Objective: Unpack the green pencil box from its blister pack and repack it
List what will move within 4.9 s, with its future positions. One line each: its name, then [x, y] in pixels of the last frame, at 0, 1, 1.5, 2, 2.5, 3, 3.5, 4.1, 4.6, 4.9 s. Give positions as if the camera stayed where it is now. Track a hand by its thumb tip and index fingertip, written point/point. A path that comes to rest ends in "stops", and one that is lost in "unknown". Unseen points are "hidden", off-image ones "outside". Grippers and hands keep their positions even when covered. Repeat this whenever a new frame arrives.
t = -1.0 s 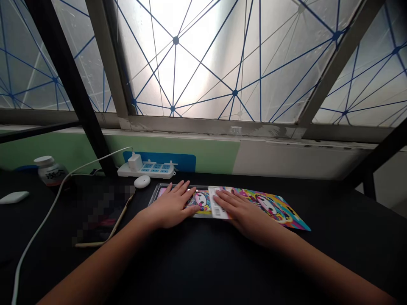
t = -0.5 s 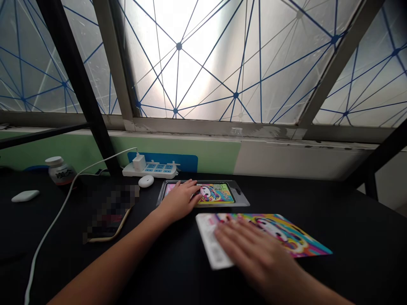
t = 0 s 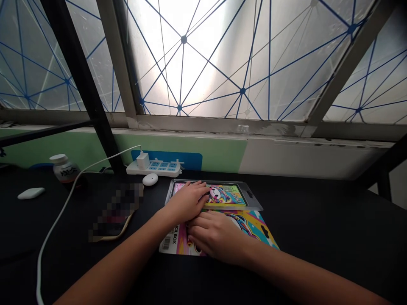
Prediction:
colorful cartoon backing card: [219, 230] [227, 244] stops
green cartoon pencil box: [210, 195] [212, 193] [215, 192] [234, 227] [228, 231] [232, 231] [228, 224] [221, 221] [217, 222] [219, 226]
left hand: [208, 196]/[212, 191] [205, 194]/[201, 183] [203, 191]/[202, 177] [198, 225]/[208, 219] [190, 240]/[191, 203] [193, 233]/[185, 197] [191, 223]/[187, 207] [189, 236]/[181, 193] [174, 209]/[185, 202] [187, 231]/[183, 200]
right hand: [192, 233]/[192, 236] [223, 199]/[225, 186] [224, 197]/[228, 182] [259, 234]/[247, 223] [260, 240]/[248, 217] [269, 226]/[255, 213] [252, 208]/[251, 217] [213, 208]/[216, 207] [227, 235]/[223, 222] [270, 277]/[244, 219]

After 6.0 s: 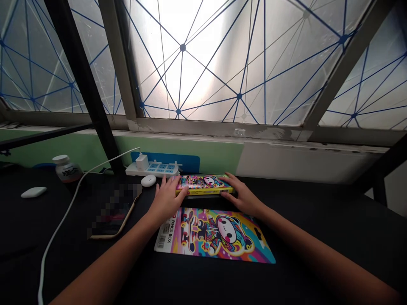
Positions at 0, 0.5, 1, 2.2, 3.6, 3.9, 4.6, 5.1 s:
colorful cartoon backing card: [214, 233] [214, 233] [210, 233] [261, 208] [252, 213] [257, 213] [220, 206] [218, 203]
green cartoon pencil box: [205, 185] [202, 189] [205, 191] [196, 196] [203, 202] [205, 202] hidden hidden
clear plastic blister tray: [205, 195] [205, 195] [206, 192] [196, 193] [205, 199] [206, 198] hidden hidden
left hand: [188, 184]/[181, 173] [187, 190]/[184, 180] [199, 187]/[193, 177] [191, 189]/[189, 187] [205, 200]/[205, 188] [190, 174]/[197, 176] [182, 171]/[188, 173] [180, 186]/[179, 168]
right hand: [224, 190]/[221, 177] [224, 193]/[217, 180] [213, 217]/[208, 205] [243, 194]/[251, 200] [229, 192]/[232, 196] [236, 194]/[240, 198] [198, 197]/[202, 189] [227, 192]/[229, 185]

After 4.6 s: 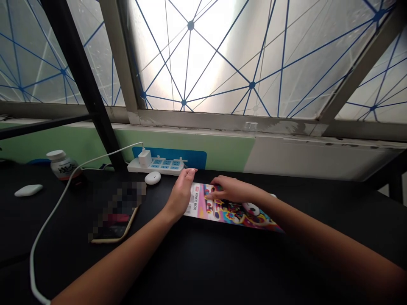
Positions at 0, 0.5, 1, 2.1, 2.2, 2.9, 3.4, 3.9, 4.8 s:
colorful cartoon backing card: [232, 207] [230, 203] [233, 205] [232, 204] [232, 204] [228, 203] [226, 203] [222, 217] [221, 193]
left hand: [192, 169]/[198, 171] [188, 185]/[186, 166] [188, 188]/[191, 168] [195, 186]/[191, 170] [194, 186]/[190, 173] [199, 188]/[193, 175] [192, 180]/[192, 172] [214, 198]/[207, 194] [221, 214]/[219, 179]
right hand: [209, 197]/[212, 188] [240, 191]/[240, 183] [260, 197]/[256, 196] [254, 196]/[253, 195] [253, 197]/[252, 194] [233, 195]/[231, 189] [228, 197]/[230, 189] [237, 213]/[233, 216] [235, 219]/[239, 186]

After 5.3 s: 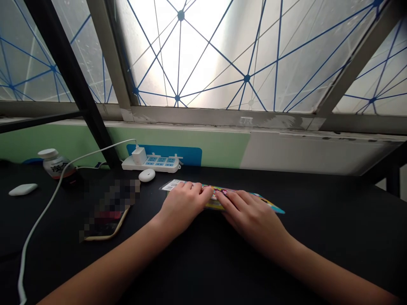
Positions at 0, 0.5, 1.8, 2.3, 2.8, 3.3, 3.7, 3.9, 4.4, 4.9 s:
colorful cartoon backing card: [223, 194] [216, 193] [260, 171] [211, 224] [210, 223] [209, 241] stops
green cartoon pencil box: [212, 204] hidden [202, 187] [202, 187] [202, 187] [202, 187] [205, 186] [205, 186] [222, 212] [218, 242]
clear plastic blister tray: [212, 206] hidden [199, 189] [205, 188] stops
left hand: [204, 205]/[203, 196] [211, 211]/[200, 179] [190, 188]/[189, 174] [196, 187]/[194, 176] [198, 189]/[195, 177] [196, 189]/[195, 177] [197, 188]/[194, 174] [195, 186]/[193, 171] [181, 209]/[192, 194] [174, 255]/[176, 207]
right hand: [225, 208]/[217, 194] [221, 222]/[211, 195] [282, 184]/[255, 169] [178, 247]/[177, 219] [176, 244]/[178, 216] [209, 190]/[210, 196] [215, 190]/[218, 178] [216, 190]/[219, 176] [247, 211]/[244, 201] [249, 260]/[242, 225]

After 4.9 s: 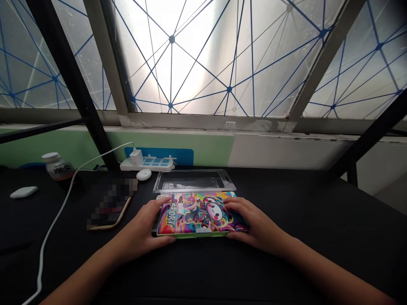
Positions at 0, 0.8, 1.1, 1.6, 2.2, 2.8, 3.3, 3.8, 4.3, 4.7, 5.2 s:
colorful cartoon backing card: [198, 224] [198, 224] [198, 224] [198, 224] [198, 224] [198, 224] [198, 224] [198, 224] [198, 224] [201, 212] [204, 216]
green cartoon pencil box: [200, 215] [198, 211] [199, 211] [199, 205] [192, 207] [196, 210] [199, 204] [198, 179] [192, 181] [183, 180] [183, 180]
clear plastic blister tray: [195, 180] [195, 180] [195, 180] [195, 180] [195, 180] [195, 180] [195, 180] [195, 180] [195, 180] [195, 180] [186, 179]
left hand: [169, 236]/[170, 198] [165, 211]/[158, 192] [162, 210]/[166, 202] [168, 212]/[165, 192] [168, 225]/[162, 186] [168, 223]/[164, 193] [149, 198]/[159, 185] [181, 191]/[164, 165] [178, 184]/[169, 172] [193, 180]/[185, 167] [196, 180]/[187, 168]
right hand: [228, 234]/[224, 209] [235, 231]/[238, 189] [236, 216]/[233, 202] [231, 199]/[228, 192] [191, 195]/[196, 195] [235, 273]/[215, 222] [234, 210]/[231, 193] [227, 192]/[225, 175] [213, 188]/[209, 177] [192, 246]/[185, 211] [197, 220]/[198, 200]

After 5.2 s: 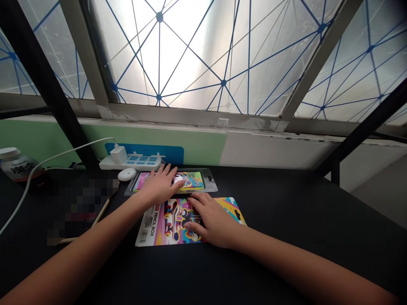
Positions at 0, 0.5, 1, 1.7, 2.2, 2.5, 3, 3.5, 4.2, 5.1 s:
colorful cartoon backing card: [193, 221] [195, 234] [233, 192] [245, 193] [240, 196] [237, 200] [243, 195] [206, 194] [201, 187] [195, 205]
green cartoon pencil box: [173, 181] [173, 181] [173, 181] [173, 181] [167, 183] [163, 185] [161, 186] hidden hidden [182, 184]
clear plastic blister tray: [173, 181] [168, 182] [170, 184] [170, 186] [171, 188] [175, 194] [186, 193] hidden hidden [191, 190]
left hand: [185, 181]/[176, 167] [179, 181]/[173, 168] [178, 184]/[175, 170] [178, 186]/[179, 172] [185, 188]/[182, 174] [198, 188]/[196, 176] [170, 164]/[176, 165] [163, 161]/[173, 163] [185, 184]/[181, 170] [188, 199]/[183, 176]
right hand: [183, 226]/[186, 203] [186, 217]/[194, 212] [221, 178]/[227, 185] [219, 179]/[222, 181] [215, 179]/[219, 180] [210, 183]/[214, 186] [223, 188]/[221, 176] [178, 186]/[179, 175] [216, 182]/[223, 173] [213, 203]/[202, 185]

